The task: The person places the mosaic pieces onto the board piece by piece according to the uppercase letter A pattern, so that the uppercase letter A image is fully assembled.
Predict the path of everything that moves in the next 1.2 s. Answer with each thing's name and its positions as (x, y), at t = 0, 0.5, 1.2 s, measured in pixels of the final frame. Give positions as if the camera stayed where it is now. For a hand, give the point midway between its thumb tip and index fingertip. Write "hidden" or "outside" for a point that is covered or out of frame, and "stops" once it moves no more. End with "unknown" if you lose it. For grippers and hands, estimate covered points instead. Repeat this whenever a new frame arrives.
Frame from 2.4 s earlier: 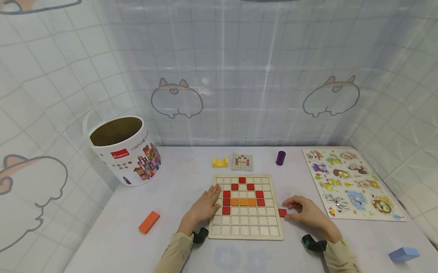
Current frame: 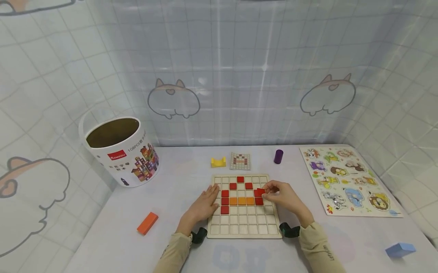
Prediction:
right hand: (258, 195) (257, 206) unknown

